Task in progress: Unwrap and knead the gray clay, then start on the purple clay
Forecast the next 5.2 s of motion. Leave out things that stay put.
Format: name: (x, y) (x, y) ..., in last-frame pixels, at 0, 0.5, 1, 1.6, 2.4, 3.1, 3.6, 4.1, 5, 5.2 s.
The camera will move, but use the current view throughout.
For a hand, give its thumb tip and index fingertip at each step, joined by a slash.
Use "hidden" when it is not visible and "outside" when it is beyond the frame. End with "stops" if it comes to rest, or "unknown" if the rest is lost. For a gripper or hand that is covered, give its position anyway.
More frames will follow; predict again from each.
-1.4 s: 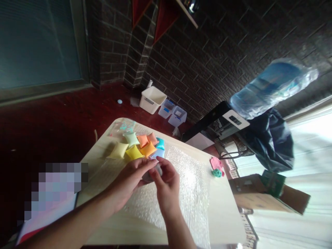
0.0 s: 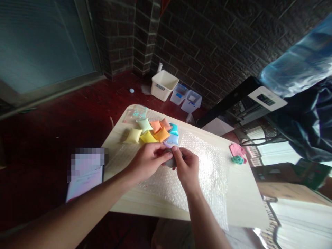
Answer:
gray clay lump: (170, 158) (170, 155) (172, 154) (172, 149) (169, 155) (170, 157) (169, 160) (168, 160) (169, 169) (178, 184)
left hand: (178, 153)/(175, 152) (177, 158)/(174, 157) (176, 150)/(174, 150) (175, 150)/(172, 149) (172, 147)/(171, 152) (175, 154)/(174, 151) (176, 157)/(173, 159) (176, 156)/(174, 153) (175, 157)/(176, 153) (186, 173)/(184, 159)
right hand: (173, 147)/(169, 156) (173, 147)/(171, 154) (179, 144)/(173, 152) (180, 144)/(175, 151) (175, 146)/(169, 154) (178, 149)/(175, 143) (174, 154)/(171, 153) (173, 156)/(166, 152) (177, 158)/(172, 154) (183, 166)/(178, 169)

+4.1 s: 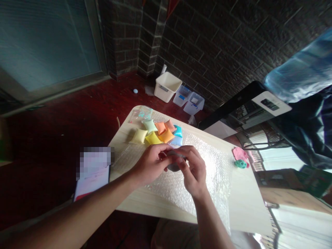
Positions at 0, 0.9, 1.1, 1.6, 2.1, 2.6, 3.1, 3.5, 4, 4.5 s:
gray clay lump: (174, 161) (176, 171) (184, 186) (190, 192) (184, 172) (182, 175) (182, 173) (180, 172) (176, 174) (174, 178)
left hand: (182, 157)/(179, 155) (182, 158)/(182, 155) (192, 175)/(190, 161) (194, 182)/(191, 175) (186, 166)/(185, 164) (188, 168)/(186, 164) (186, 165)/(183, 164) (185, 162)/(183, 165) (182, 163)/(180, 167) (177, 158)/(174, 171)
right hand: (180, 158)/(173, 153) (184, 159)/(179, 156) (190, 168)/(184, 170) (200, 181)/(191, 177) (192, 162)/(186, 160) (188, 164)/(183, 165) (189, 162)/(185, 168) (190, 161)/(182, 159) (183, 165)/(177, 174) (180, 167)/(178, 183)

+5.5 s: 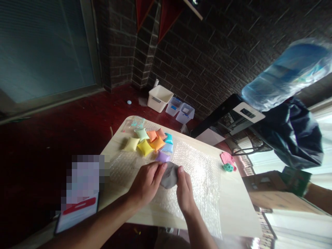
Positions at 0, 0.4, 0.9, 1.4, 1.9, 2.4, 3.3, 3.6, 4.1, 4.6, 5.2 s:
gray clay lump: (169, 175) (168, 177) (167, 182) (169, 179) (166, 178) (166, 178) (166, 180) (169, 181) (166, 179) (168, 173) (170, 171)
left hand: (167, 164)/(164, 178) (166, 161)/(159, 178) (169, 166)/(163, 181) (168, 167)/(163, 183) (172, 169)/(166, 178) (170, 169)/(165, 178) (169, 168)/(166, 177) (170, 169)/(165, 180) (165, 163)/(161, 177) (169, 165)/(166, 174) (167, 162)/(163, 177)
right hand: (180, 166)/(172, 181) (178, 166)/(175, 184) (175, 166)/(174, 184) (177, 165)/(176, 183) (177, 166)/(174, 184) (173, 167)/(173, 182) (174, 166)/(173, 183) stops

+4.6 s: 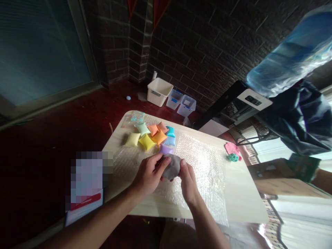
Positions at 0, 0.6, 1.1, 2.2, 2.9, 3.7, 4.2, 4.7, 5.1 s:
gray clay lump: (171, 167) (173, 164) (176, 161) (174, 159) (168, 161) (169, 169) (167, 174) (169, 171) (170, 172)
left hand: (171, 159)/(169, 167) (170, 156)/(166, 170) (175, 161)/(172, 165) (173, 161)/(170, 162) (171, 158)/(170, 157) (173, 161)/(172, 162) (171, 159)/(171, 162) (170, 159)/(171, 161) (174, 164)/(172, 164)
right hand: (181, 158)/(171, 174) (179, 158)/(171, 172) (175, 160)/(172, 170) (171, 164)/(170, 166) (174, 161)/(171, 162) (175, 161)/(173, 161) (171, 162)/(170, 162) (174, 159)/(173, 160) (174, 161)/(174, 164)

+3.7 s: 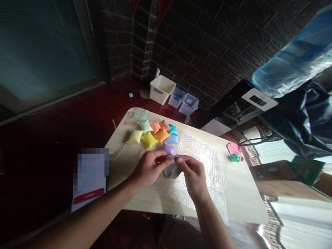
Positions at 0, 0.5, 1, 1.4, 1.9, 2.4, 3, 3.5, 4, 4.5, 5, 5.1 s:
right hand: (178, 159)/(175, 159) (174, 160)/(172, 160) (177, 158)/(175, 158) (177, 159)/(176, 162) (178, 157)/(176, 162) (178, 158)/(174, 159) (178, 158)/(174, 161) (182, 156)/(176, 158) (179, 158)/(176, 161) (181, 156)/(177, 155) (184, 156)/(179, 156) (185, 156)/(180, 157)

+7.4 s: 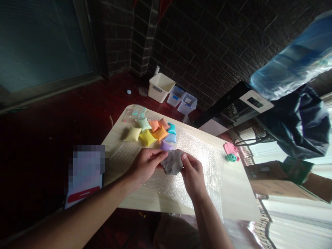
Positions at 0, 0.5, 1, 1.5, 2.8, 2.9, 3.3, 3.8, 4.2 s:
left hand: (172, 152)/(174, 155) (175, 159)/(173, 157) (174, 159)/(173, 159) (172, 155)/(173, 155) (176, 160)/(173, 159) (175, 160)/(173, 158) (174, 159)/(172, 159) (173, 157)/(172, 158) (173, 155)/(172, 157)
right hand: (181, 155)/(175, 157) (177, 158)/(174, 157) (173, 160)/(171, 160) (179, 157)/(175, 154) (169, 161)/(169, 166) (170, 160)/(170, 166) (172, 158)/(170, 164) (173, 158)/(170, 162) (175, 157)/(171, 162)

